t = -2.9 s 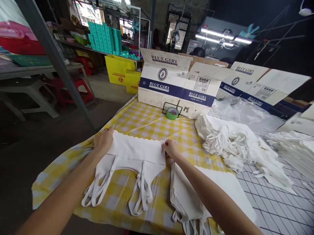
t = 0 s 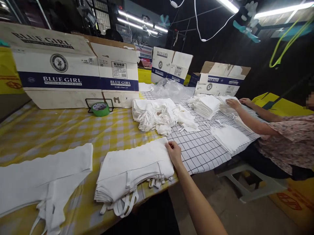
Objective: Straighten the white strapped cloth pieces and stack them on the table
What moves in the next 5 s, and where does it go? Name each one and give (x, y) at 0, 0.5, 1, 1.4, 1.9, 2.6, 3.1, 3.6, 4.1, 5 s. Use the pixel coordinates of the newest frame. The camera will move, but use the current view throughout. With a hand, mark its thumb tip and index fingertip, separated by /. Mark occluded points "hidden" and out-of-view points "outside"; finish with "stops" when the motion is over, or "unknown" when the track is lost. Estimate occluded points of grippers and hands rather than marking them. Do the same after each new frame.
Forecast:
white strapped cloth piece: (136, 164) (138, 167) (136, 165) (138, 164) (137, 153) (132, 106) (128, 115) (137, 183) (130, 151) hidden

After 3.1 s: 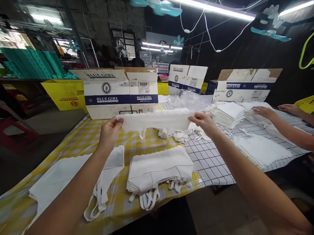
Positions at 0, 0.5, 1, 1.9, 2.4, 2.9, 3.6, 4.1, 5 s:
white strapped cloth piece: (155, 121) (160, 177) (157, 147) (78, 164) (71, 183) (84, 172) (78, 171) stops
left hand: (124, 121)/(126, 122) (130, 200)/(137, 199) (120, 142)/(123, 138) unknown
right hand: (190, 119)/(191, 122) (200, 177)/(201, 182) (201, 137)/(200, 140) (161, 129)/(165, 136) (118, 158)/(121, 161) (122, 152)/(123, 154) (178, 143)/(177, 143) (183, 150)/(180, 147) (183, 150)/(183, 148)

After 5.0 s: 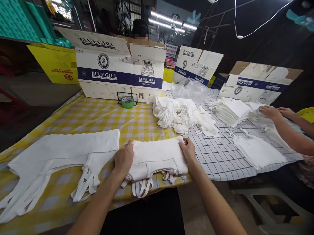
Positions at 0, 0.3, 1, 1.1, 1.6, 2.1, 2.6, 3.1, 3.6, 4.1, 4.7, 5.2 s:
white strapped cloth piece: (156, 156) (155, 156) (162, 135) (164, 123) (164, 106) (157, 115) (155, 113) (156, 108) (157, 165) (155, 160) stops
left hand: (133, 145)/(131, 145) (131, 145)/(130, 143) (127, 123)/(127, 124) (126, 112)/(127, 113) (121, 89)/(123, 96) (119, 99)/(121, 103) (116, 97)/(119, 98) (121, 96)/(123, 97) (124, 180)/(131, 175) (120, 179)/(128, 171) (121, 172)/(125, 167) (119, 170)/(123, 167)
right hand: (181, 142)/(182, 140) (180, 142)/(180, 141) (198, 124)/(197, 125) (205, 115)/(203, 116) (210, 92)/(207, 98) (198, 107)/(196, 111) (197, 103)/(195, 108) (194, 104)/(193, 108) (197, 169)/(195, 169) (196, 160)/(192, 157) (194, 162)/(195, 162) (193, 163)/(198, 161)

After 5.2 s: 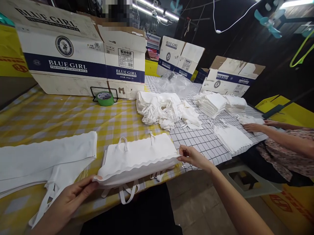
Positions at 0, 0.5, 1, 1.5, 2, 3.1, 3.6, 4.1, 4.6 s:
white strapped cloth piece: (138, 161) (129, 164) (130, 161) (129, 160) (129, 160) (131, 159) (130, 160) (139, 161) (139, 162)
left hand: (95, 181)/(101, 177) (165, 158)/(166, 157) (161, 156)/(163, 160) (159, 160)/(162, 162) (159, 162)/(162, 163) (162, 161)/(164, 161) (163, 153)/(164, 157) (107, 163)/(101, 168) (104, 175)/(100, 179)
right hand: (178, 159)/(183, 156) (167, 158)/(169, 158) (164, 159)/(167, 159) (167, 156)/(167, 158) (170, 160)/(167, 161) (170, 159)/(169, 157) (162, 158)/(162, 156) (171, 147)/(171, 149) (172, 148)/(172, 150)

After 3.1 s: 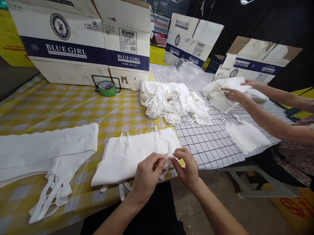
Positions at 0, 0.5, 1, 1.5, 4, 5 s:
white strapped cloth piece: (130, 157) (128, 157) (138, 159) (137, 159) outside (23, 161)
left hand: (165, 160)/(167, 161) (167, 153)/(167, 157) (105, 158)/(100, 163) (103, 170)/(99, 174) unknown
right hand: (174, 158)/(173, 157) (165, 157)/(165, 155) (176, 146)/(175, 148) (177, 147)/(177, 148) (49, 136)/(60, 142) (97, 131)/(99, 128)

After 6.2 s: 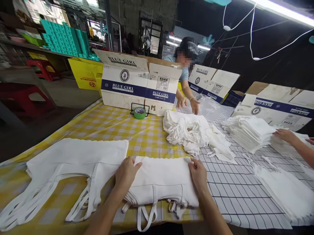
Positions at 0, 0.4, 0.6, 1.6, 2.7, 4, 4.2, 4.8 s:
white strapped cloth piece: (162, 178) (162, 177) (164, 175) (164, 177) (171, 191) (167, 171) (169, 168) (133, 148)
left hand: (140, 162)/(135, 165) (140, 161)/(137, 163) (138, 161)/(139, 156) (141, 160)/(139, 161) (126, 206)/(135, 210) (146, 144)/(146, 146) (141, 137)/(143, 139) (112, 114)/(120, 115)
right hand: (191, 163)/(190, 160) (189, 162)/(187, 162) (189, 162)/(188, 162) (191, 162)/(190, 166) (217, 199)/(214, 201) (201, 156)/(201, 160) (211, 149)/(209, 155) (207, 124)/(202, 131)

